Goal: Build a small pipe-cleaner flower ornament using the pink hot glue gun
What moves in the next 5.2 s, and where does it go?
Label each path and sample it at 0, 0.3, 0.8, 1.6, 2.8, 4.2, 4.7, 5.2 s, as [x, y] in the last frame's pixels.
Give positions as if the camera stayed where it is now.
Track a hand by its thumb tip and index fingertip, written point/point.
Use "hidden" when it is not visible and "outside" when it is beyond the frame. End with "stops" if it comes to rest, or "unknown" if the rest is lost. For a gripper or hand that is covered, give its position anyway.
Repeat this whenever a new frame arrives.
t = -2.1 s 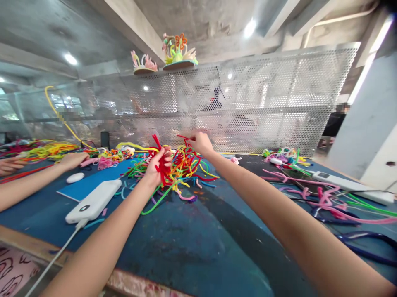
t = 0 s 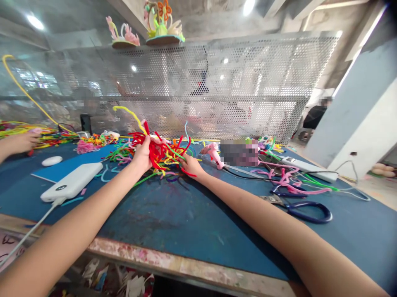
bunch of red and yellow pipe cleaners: [151, 148] [140, 141] [134, 140] [155, 147] hidden [144, 141] [139, 144] [130, 143]
tangle of multicolored pipe cleaners: [170, 159] [166, 156] [164, 155] [153, 155] stops
left hand: [149, 133]/[154, 140] [129, 121]/[139, 124] [128, 120]/[133, 125] [171, 145]/[163, 145] unknown
right hand: [180, 159]/[177, 161] [186, 160]/[183, 161] [188, 156]/[191, 149] [189, 144]/[185, 150] [196, 166]/[195, 165] [156, 132]/[150, 131] [160, 154]/[160, 147] [162, 170]/[156, 172]

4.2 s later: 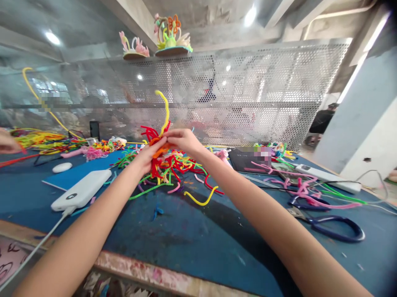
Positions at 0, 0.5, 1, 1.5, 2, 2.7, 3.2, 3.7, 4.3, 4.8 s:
bunch of red and yellow pipe cleaners: [158, 148] [151, 151] [143, 151] [179, 170] [178, 167] [168, 157] [169, 158] [148, 151] [147, 150] [156, 148]
curved yellow pipe cleaner: [202, 203] [202, 203] [202, 203] [202, 203] [202, 203] [202, 203] [202, 203] [202, 203] [183, 177] [183, 191]
bent red pipe cleaner: hidden hidden [171, 141] [171, 141] [203, 148] [184, 129] [184, 134] hidden hidden hidden
left hand: [169, 139]/[167, 144] [154, 145]/[153, 134] [147, 142]/[143, 140] [187, 172]/[187, 168] [188, 174]/[186, 172] [174, 147]/[174, 148] [174, 148]/[176, 149] [149, 135]/[150, 139] [148, 134]/[147, 141] [171, 141]/[165, 142]
right hand: [169, 140]/[163, 139] [172, 162]/[172, 154] [174, 178]/[167, 180] [202, 145]/[197, 142] [206, 133]/[204, 135] [179, 154]/[175, 154] [179, 152]/[178, 150] [183, 148]/[180, 149] [184, 167]/[183, 168] [181, 132]/[179, 135]

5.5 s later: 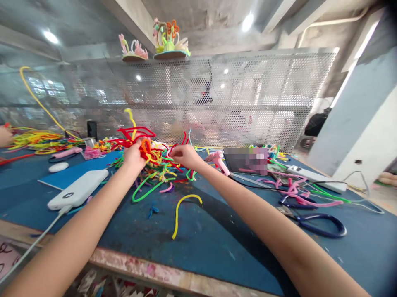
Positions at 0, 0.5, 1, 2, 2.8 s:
bunch of red and yellow pipe cleaners: [140, 147] [137, 147] [136, 149] [155, 153] [136, 151]
short green pipe cleaner: hidden [172, 154] [176, 133] [173, 152] [190, 110]
left hand: [145, 141]/[142, 134] [137, 136]/[135, 138] [140, 136]/[133, 139] [168, 144]/[165, 145] [130, 135]/[135, 137]
right hand: [173, 158]/[168, 157] [177, 158]/[175, 161] [193, 130]/[188, 127] [174, 149]/[173, 146] [201, 110]/[196, 108]

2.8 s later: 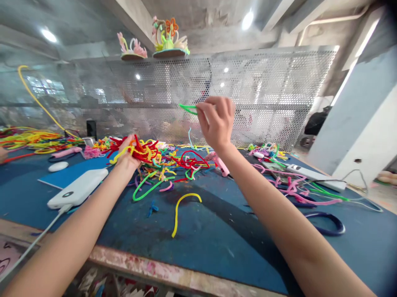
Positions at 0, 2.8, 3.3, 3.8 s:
bunch of red and yellow pipe cleaners: [135, 150] [165, 159] [152, 156] [141, 154]
left hand: [129, 134]/[134, 136] [175, 149]/[173, 147] unknown
right hand: [200, 109]/[194, 107] [166, 137]/[156, 153] [177, 132]/[164, 152] [181, 154]/[181, 158]

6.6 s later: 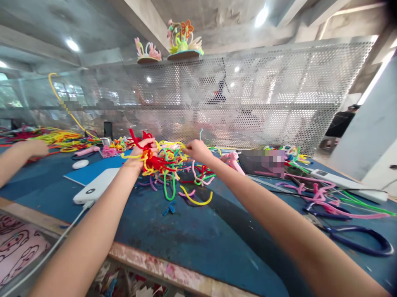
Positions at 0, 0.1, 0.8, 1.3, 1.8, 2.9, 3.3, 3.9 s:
bunch of red and yellow pipe cleaners: [146, 152] [146, 149] [153, 149] [129, 146] [131, 149] [146, 166] [142, 156] [158, 154]
tangle of multicolored pipe cleaners: [171, 164] [171, 164] [171, 164] [171, 164] [168, 170] [170, 169] [171, 167] [182, 170]
left hand: [146, 132]/[152, 135] [154, 134]/[156, 137] [156, 138]/[152, 137] [127, 128]/[134, 132] [123, 129]/[129, 139] [153, 167]/[149, 163] [149, 143]/[148, 145] [169, 144]/[166, 142]
right hand: [182, 151]/[187, 157] [178, 143]/[183, 149] [163, 145]/[169, 134] [195, 166]/[192, 165] [178, 155]/[175, 152] [184, 175]/[177, 174] [185, 175]/[178, 174] [173, 156]/[175, 156]

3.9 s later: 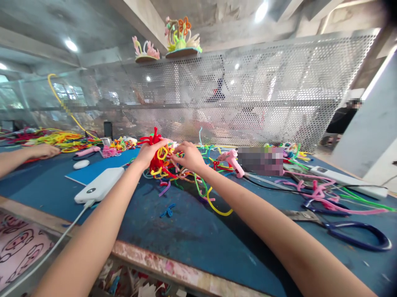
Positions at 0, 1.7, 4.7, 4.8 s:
tangle of multicolored pipe cleaners: [180, 168] [197, 170] stops
left hand: [167, 143]/[165, 141] [176, 146]/[169, 139] unknown
right hand: [171, 155]/[174, 155] [180, 138]/[179, 142] [190, 125]/[190, 132] [191, 125]/[191, 131]

